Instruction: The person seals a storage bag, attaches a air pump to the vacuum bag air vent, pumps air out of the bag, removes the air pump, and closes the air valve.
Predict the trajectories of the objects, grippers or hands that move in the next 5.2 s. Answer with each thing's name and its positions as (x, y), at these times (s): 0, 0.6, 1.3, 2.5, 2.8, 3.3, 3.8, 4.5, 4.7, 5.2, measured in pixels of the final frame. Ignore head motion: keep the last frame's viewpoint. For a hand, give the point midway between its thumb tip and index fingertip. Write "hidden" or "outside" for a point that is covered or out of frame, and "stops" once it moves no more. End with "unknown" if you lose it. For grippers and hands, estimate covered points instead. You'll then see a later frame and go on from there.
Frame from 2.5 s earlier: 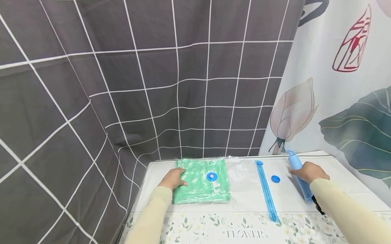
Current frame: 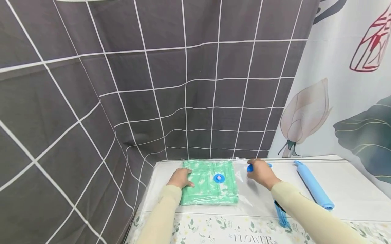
round blue valve cap: (250, 169) (221, 175) (218, 178) stops
right hand: (253, 170) (223, 176) (219, 179) stops

